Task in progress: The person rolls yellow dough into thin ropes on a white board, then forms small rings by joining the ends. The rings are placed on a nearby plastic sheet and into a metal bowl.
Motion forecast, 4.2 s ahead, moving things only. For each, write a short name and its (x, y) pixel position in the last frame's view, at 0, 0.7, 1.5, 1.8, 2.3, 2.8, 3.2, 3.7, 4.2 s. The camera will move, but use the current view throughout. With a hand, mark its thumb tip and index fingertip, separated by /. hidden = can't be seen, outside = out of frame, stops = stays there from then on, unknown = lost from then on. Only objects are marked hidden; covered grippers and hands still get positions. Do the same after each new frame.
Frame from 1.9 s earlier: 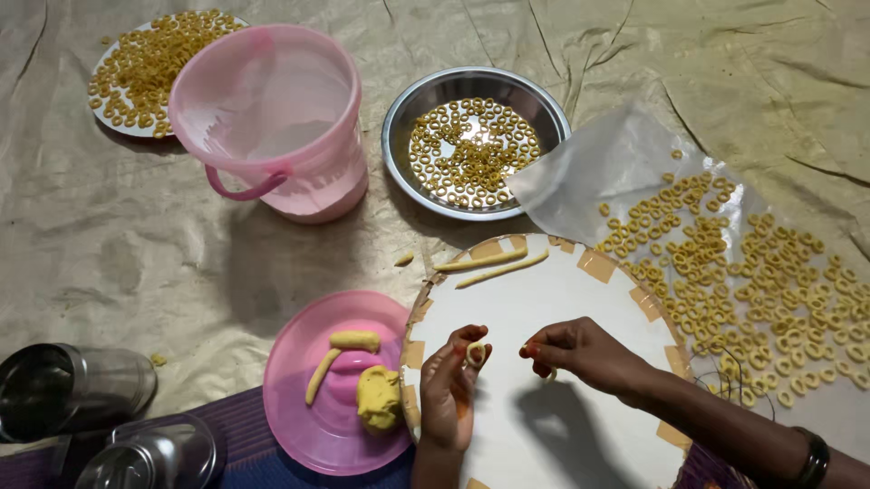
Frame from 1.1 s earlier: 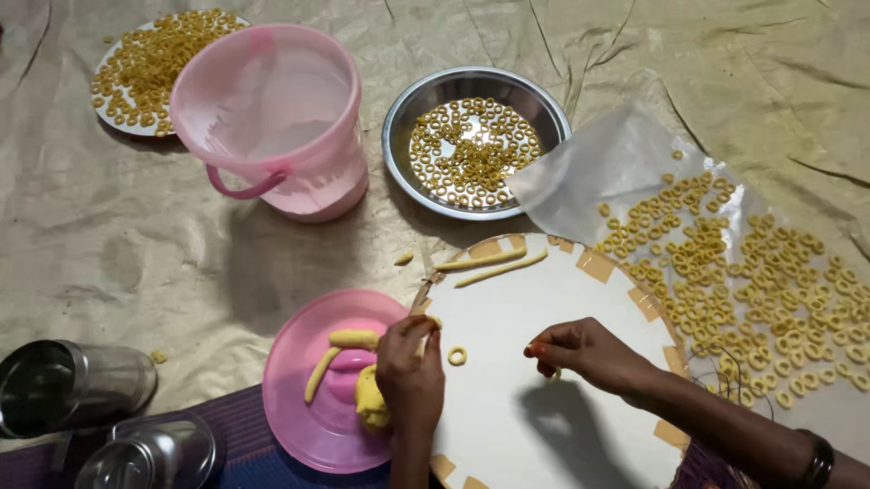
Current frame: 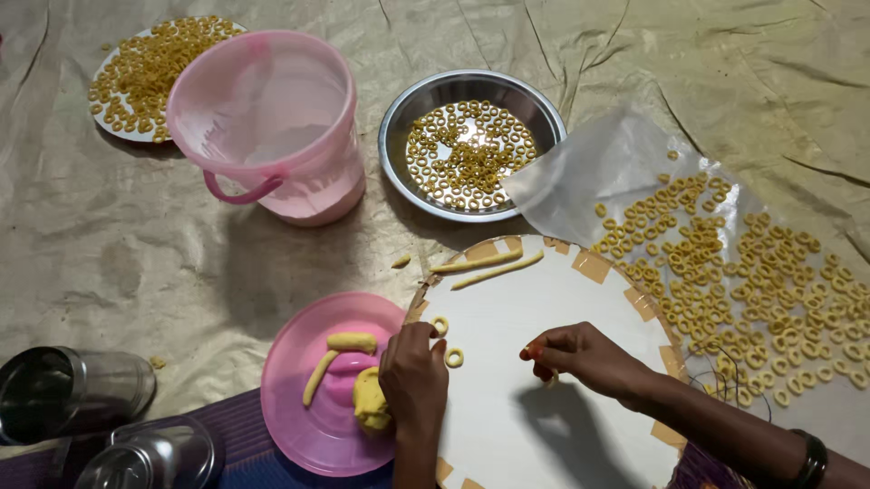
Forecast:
small yellow dough ring: hidden hidden hidden hidden (516, 346) (516, 353) (484, 334) (483, 336) (476, 337)
short yellow dough strip: (552, 379) (532, 366) (519, 345) (511, 340) hidden hidden hidden hidden hidden
left hand: (443, 345)/(432, 336) (516, 366)/(516, 358) (505, 363)/(514, 357) (503, 352)/(513, 346) (509, 362)/(514, 343) (514, 361)/(509, 347) (473, 341)/(488, 337) (489, 356)/(490, 339) (483, 346)/(481, 328)
right hand: (533, 353)/(527, 364) (531, 378)/(514, 346) (534, 344)/(523, 332) (523, 360)/(518, 364) (525, 371)/(529, 382) (527, 369)/(530, 380) (534, 347)/(527, 352) (529, 355)/(524, 367) (528, 358)/(523, 369)

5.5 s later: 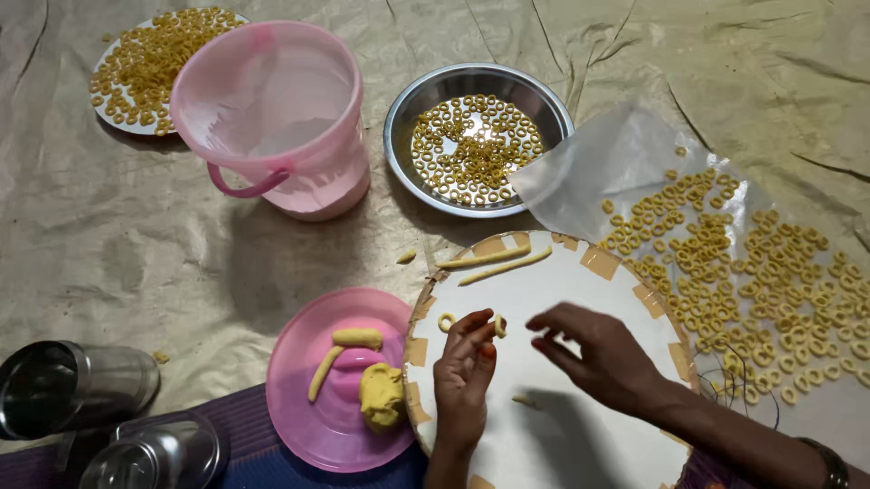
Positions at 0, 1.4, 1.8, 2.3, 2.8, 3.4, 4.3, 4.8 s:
small yellow dough ring: (499, 326) (514, 341) (514, 340) (517, 337) (508, 335) (519, 334) (476, 361) (483, 348)
left hand: (492, 345)/(500, 323) (517, 348)/(507, 324) (514, 344)/(511, 331) (516, 345)/(515, 330) (506, 345)/(507, 332) (517, 351)/(508, 325) (446, 333)/(439, 334) (441, 334)/(440, 329)
right hand: (535, 344)/(531, 328) (530, 345)/(529, 317) (528, 350)/(525, 335) (535, 347)/(526, 328) (544, 344)/(524, 315) (542, 353)/(523, 321) (494, 348)/(498, 341) (500, 343)/(502, 338)

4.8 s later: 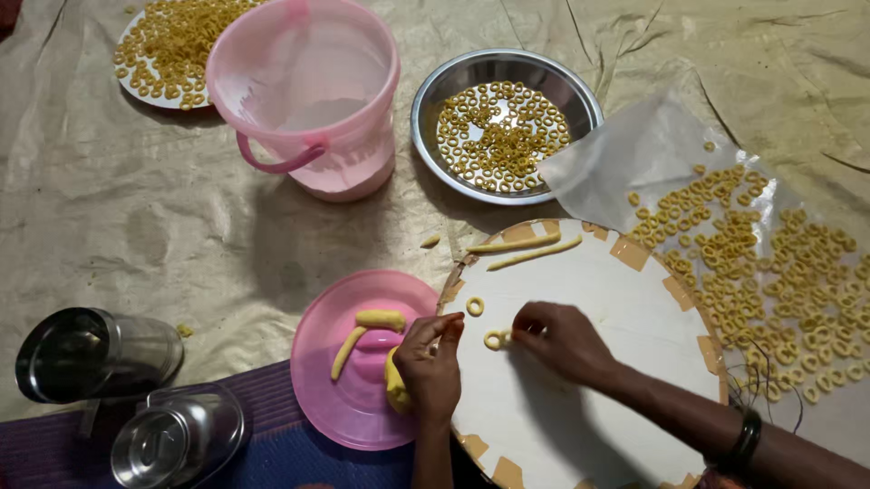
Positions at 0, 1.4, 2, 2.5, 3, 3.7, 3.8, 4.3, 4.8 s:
small yellow dough ring: (507, 337) (502, 286) stops
short yellow dough strip: (552, 389) (552, 389) (552, 389) (552, 389) (565, 371) hidden hidden hidden hidden
long thin yellow dough rope: (536, 253) (536, 253) (526, 260) (560, 301) (585, 291) (570, 312) (552, 311) (550, 310) (542, 303)
left hand: (460, 323)/(459, 318) (445, 296)/(439, 296) (460, 319)/(459, 308) (469, 321)/(473, 311) (493, 328)/(499, 316) (540, 327)/(531, 294) (523, 335)/(512, 303) (532, 336)/(507, 297) (531, 335)/(508, 299)
right hand: (517, 334)/(519, 329) (566, 275)/(565, 264) (547, 266)/(549, 258) (578, 311)/(578, 304) (555, 381)/(550, 369) (594, 313)/(591, 300) (591, 314)/(589, 303) (591, 304)/(588, 291) (534, 273)/(537, 233)

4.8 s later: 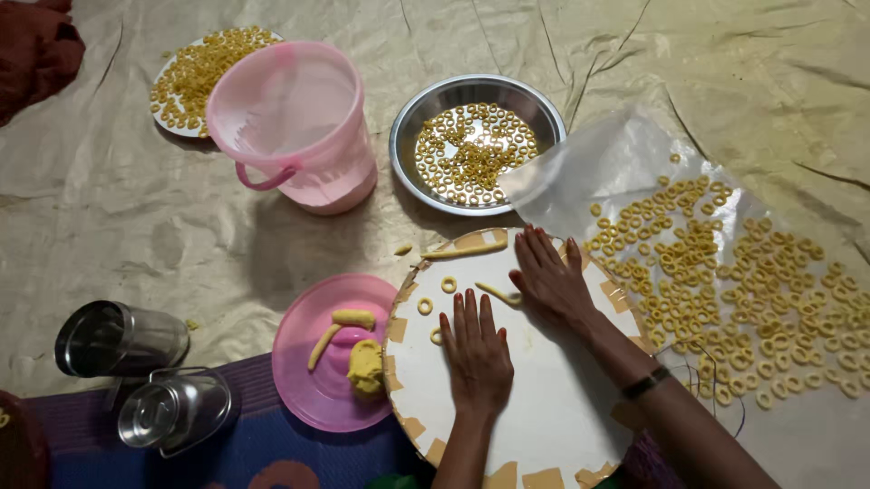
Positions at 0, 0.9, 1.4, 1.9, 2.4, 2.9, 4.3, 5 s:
long thin yellow dough rope: (517, 302) (533, 308) (530, 307) (543, 326) (567, 316) (562, 355) (541, 349) (532, 307)
left hand: (503, 331)/(482, 296) (498, 331)/(478, 296) (499, 330)/(479, 295) (465, 322)/(443, 291) (443, 316)/(411, 291) (445, 317)/(411, 291) (447, 318)/(416, 292) (464, 324)/(430, 296)
right hand: (517, 273)/(524, 235) (540, 293)/(548, 252) (550, 302)/(558, 261) (572, 346)/(574, 302) (486, 291)/(499, 250) (482, 361)/(483, 311) (498, 351)/(494, 305) (535, 273)/(537, 233)

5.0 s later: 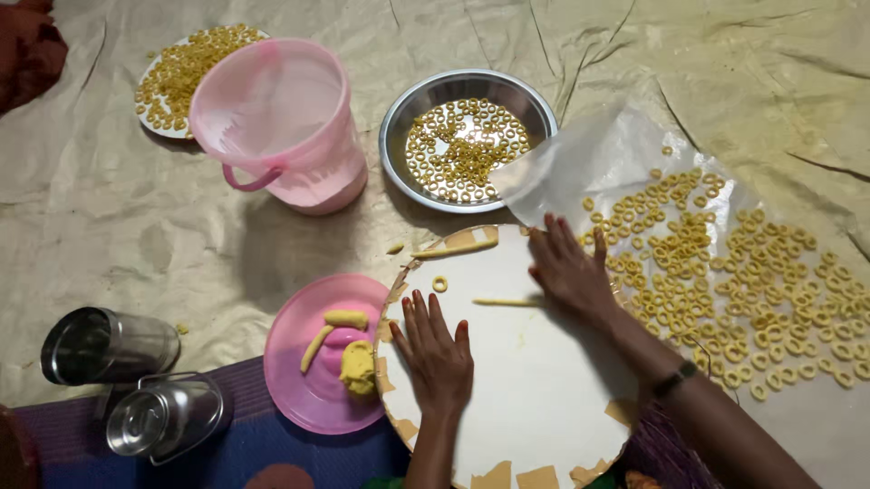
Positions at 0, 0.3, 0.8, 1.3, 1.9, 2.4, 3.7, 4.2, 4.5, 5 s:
long thin yellow dough rope: (530, 303) (523, 338) (527, 321) (533, 296) (538, 300) (537, 341) (561, 313) (570, 313) (559, 345) (551, 321)
left hand: (462, 322)/(427, 295) (461, 321)/(426, 294) (461, 323)/(427, 295) (460, 323)/(424, 297) (460, 324)/(424, 298) (460, 324)/(423, 297) (459, 324)/(427, 297) (456, 325)/(427, 299) (452, 323)/(424, 298) (439, 325)/(421, 301)
right hand: (533, 268)/(534, 228) (524, 347)/(524, 295) (533, 308)/(528, 265) (538, 255)/(540, 214) (545, 258)/(546, 220) (545, 348)/(544, 294) (479, 299)/(478, 257) (468, 269)/(470, 228) (470, 358)/(465, 310) (463, 305)/(464, 262)

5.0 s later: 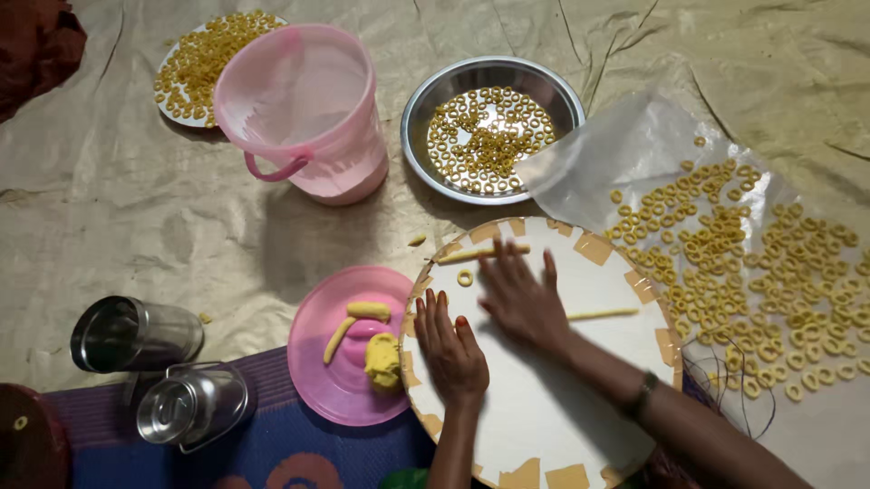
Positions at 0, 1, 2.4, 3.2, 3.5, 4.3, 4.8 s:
long thin yellow dough rope: (574, 316) (564, 324) (590, 337) (543, 343) (539, 299) (544, 302) (545, 327)
left hand: (459, 318)/(440, 293) (453, 320)/(437, 294) (464, 316)/(436, 292) (469, 314)/(434, 291) (474, 313)/(437, 287) stops
right hand: (482, 298)/(484, 254) (478, 332)/(469, 290) (512, 353)/(506, 305) (539, 331)/(535, 283) (527, 253)/(530, 212) (536, 258)/(537, 217) (549, 300)/(548, 256)

